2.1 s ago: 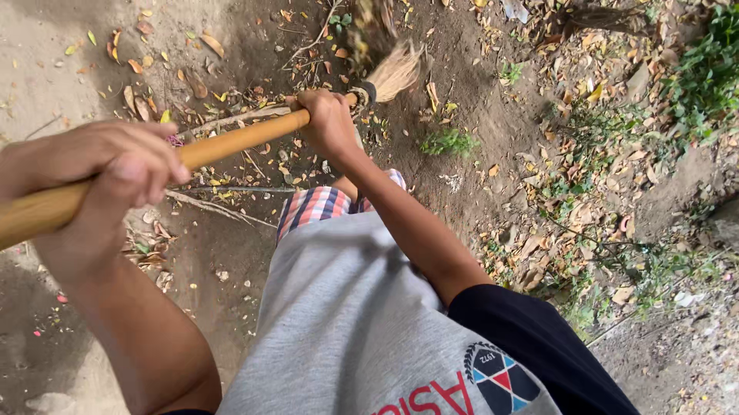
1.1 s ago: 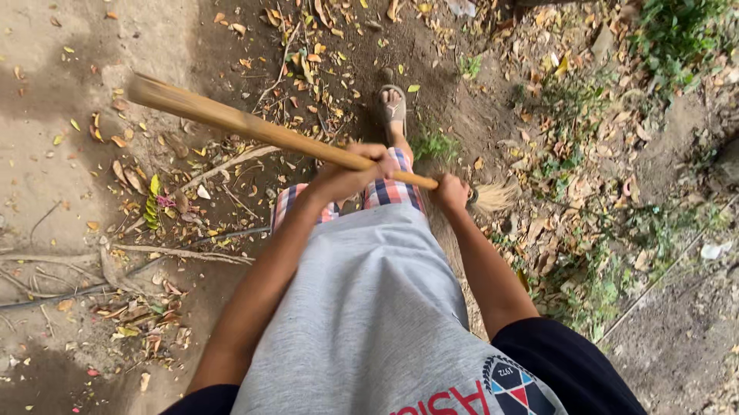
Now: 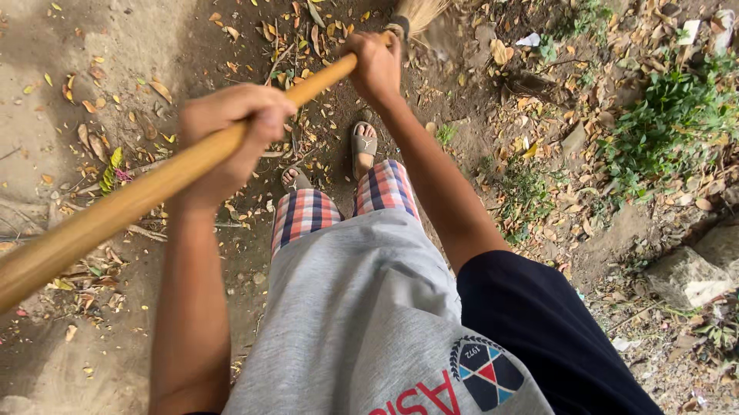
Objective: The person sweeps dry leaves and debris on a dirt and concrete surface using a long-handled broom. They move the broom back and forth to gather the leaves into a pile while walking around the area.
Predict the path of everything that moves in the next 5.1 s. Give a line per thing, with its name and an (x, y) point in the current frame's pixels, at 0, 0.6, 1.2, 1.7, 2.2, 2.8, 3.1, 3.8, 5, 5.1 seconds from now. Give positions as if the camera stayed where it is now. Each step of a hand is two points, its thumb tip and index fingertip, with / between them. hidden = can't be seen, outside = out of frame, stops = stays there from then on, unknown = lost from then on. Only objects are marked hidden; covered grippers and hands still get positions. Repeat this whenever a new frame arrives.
long wooden-handled broom: (298, 95) (307, 112) (248, 138) (207, 301) (311, 277) (363, 324) (381, 375) (338, 371) (199, 400) (205, 400)
pile of dry leaves and twigs: (303, 40) (303, 40) (303, 40) (258, 37) outside outside stops
left hand: (281, 111)/(281, 121) (283, 110)/(288, 115) (191, 125)/(208, 139) (109, 399)/(134, 388) (272, 329)/(287, 327) (342, 378)/(346, 373) outside outside outside outside
right hand: (349, 57)/(346, 53) (353, 92)/(352, 86) (334, 119)/(341, 109) (238, 224)/(246, 208) (318, 190)/(324, 178) (360, 242)/(356, 239) (361, 293)/(359, 291) (310, 296)/(309, 299) (192, 337)/(193, 325) (188, 331)/(187, 322)

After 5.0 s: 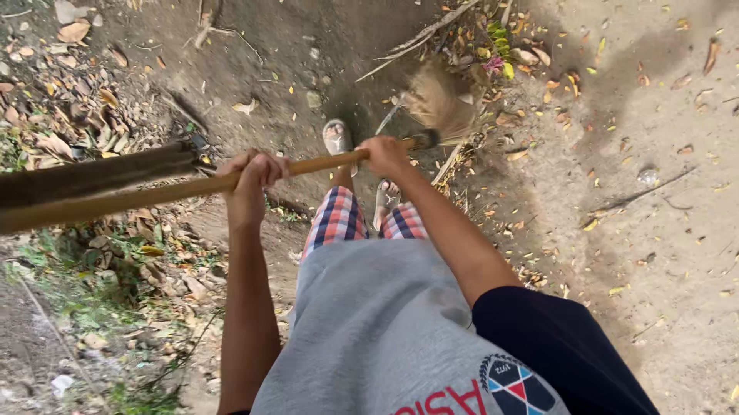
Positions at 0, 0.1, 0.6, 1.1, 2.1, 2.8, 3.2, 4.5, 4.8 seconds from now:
long wooden-handled broom: (298, 167) (286, 156) (269, 79) (237, 51) outside outside outside outside outside
green leafy sprig with pink flowers: (498, 55) (498, 55) (498, 55) (498, 55) outside (505, 53) stops
cluster of curled brown leaves: hidden hidden hidden hidden outside outside outside outside (536, 30)
left hand: (256, 152)/(263, 173) (246, 134)/(249, 151) (220, 47)/(228, 74) (174, 25)/(192, 55) outside outside unknown
right hand: (354, 148)/(365, 154) (362, 145)/(369, 145) (326, 83)/(338, 93) (288, 35)/(305, 47) outside outside outside outside outside

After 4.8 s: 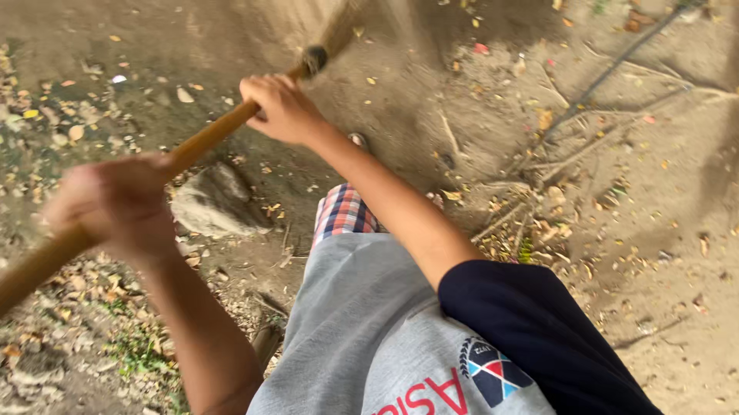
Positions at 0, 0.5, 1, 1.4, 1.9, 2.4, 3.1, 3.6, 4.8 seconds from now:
long wooden-handled broom: (202, 142) (344, 131) (358, 3) (497, 90) outside outside outside outside outside
left hand: (96, 169)/(130, 191) (322, 86)/(316, 111) outside (530, 32)/(517, 52) outside outside outside unknown
right hand: (252, 114)/(263, 105) (408, 161)/(412, 152) (379, 21)/(387, 17) (514, 151)/(522, 153) outside outside outside outside outside

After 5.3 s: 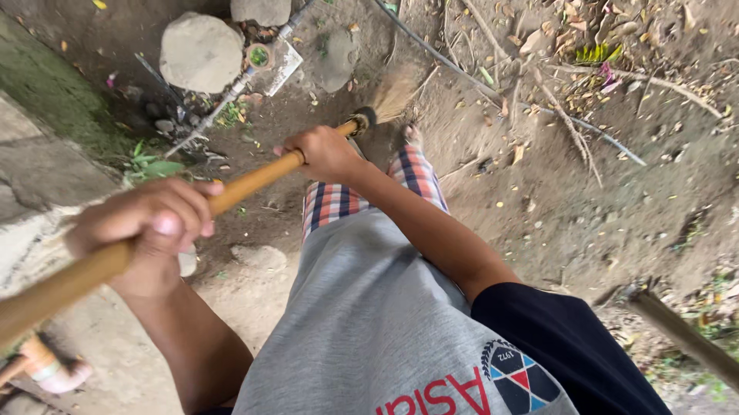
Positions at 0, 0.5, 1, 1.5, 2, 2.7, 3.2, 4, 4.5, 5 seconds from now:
long wooden-handled broom: (245, 186) (394, 145) (543, 124) (563, 71) outside outside outside outside outside (702, 34)
cluster of curled brown leaves: (566, 29) (566, 29) (566, 29) (566, 29) (566, 29) (566, 29) outside outside outside outside
left hand: (172, 208)/(190, 226) (386, 128)/(375, 151) (644, 157)/(628, 157) (716, 29)/(660, 51) outside outside outside outside outside outside
right hand: (286, 159)/(291, 157) (442, 153)/(438, 145) (529, 113)/(528, 106) (518, 113)/(517, 110) outside outside outside outside outside (641, 71)/(646, 59)

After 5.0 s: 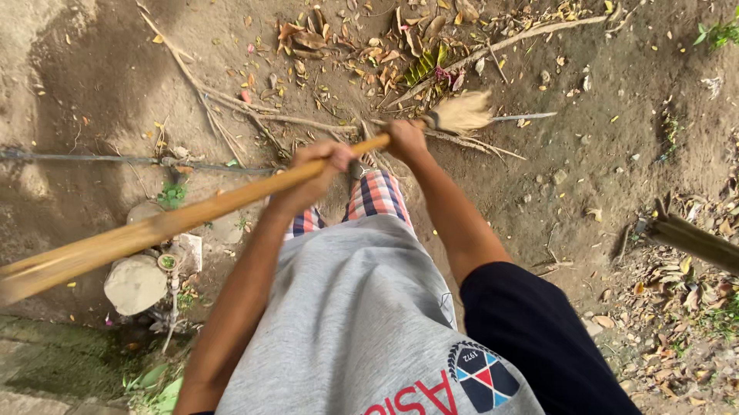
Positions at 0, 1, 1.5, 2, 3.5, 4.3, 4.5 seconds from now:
long wooden-handled broom: (349, 153) (247, 81) (317, 72) (361, 32) outside outside outside
left hand: (349, 151)/(350, 159) (202, 19)/(199, 58) (286, 30)/(293, 50) outside outside outside outside
right hand: (380, 148)/(378, 137) (297, 98)/(297, 89) (360, 86)/(358, 82) (404, 51)/(403, 52) (575, 32)/(579, 37) outside outside

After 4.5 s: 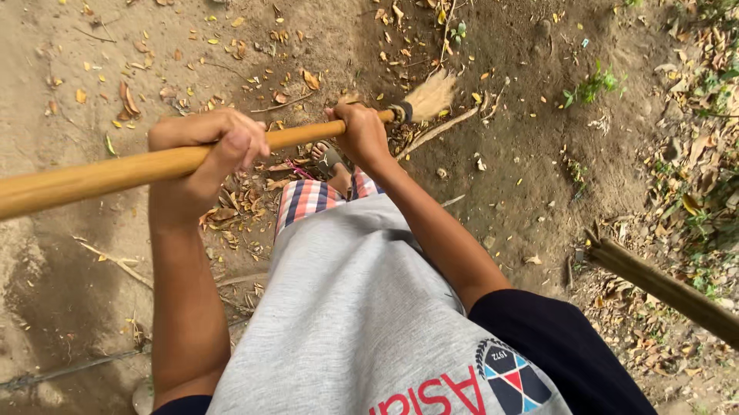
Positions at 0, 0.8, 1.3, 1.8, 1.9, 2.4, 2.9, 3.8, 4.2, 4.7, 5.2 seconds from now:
long wooden-handled broom: (286, 137) (330, 108) (367, 81) (311, 15) (347, 30) outside outside (388, 23) (493, 72) (629, 45) outside
left hand: (245, 135)/(248, 161) (326, 75)/(326, 100) (365, 28)/(365, 60) outside outside outside outside outside (537, 44)/(559, 35) outside outside
right hand: (332, 121)/(338, 124) (360, 106)/(358, 97) (398, 86)/(397, 86) (336, 23)/(337, 22) (381, 58)/(374, 43) outside outside (374, 14)/(379, 8) (439, 80)/(438, 64) (557, 83)/(548, 71) (571, 43)/(558, 35)

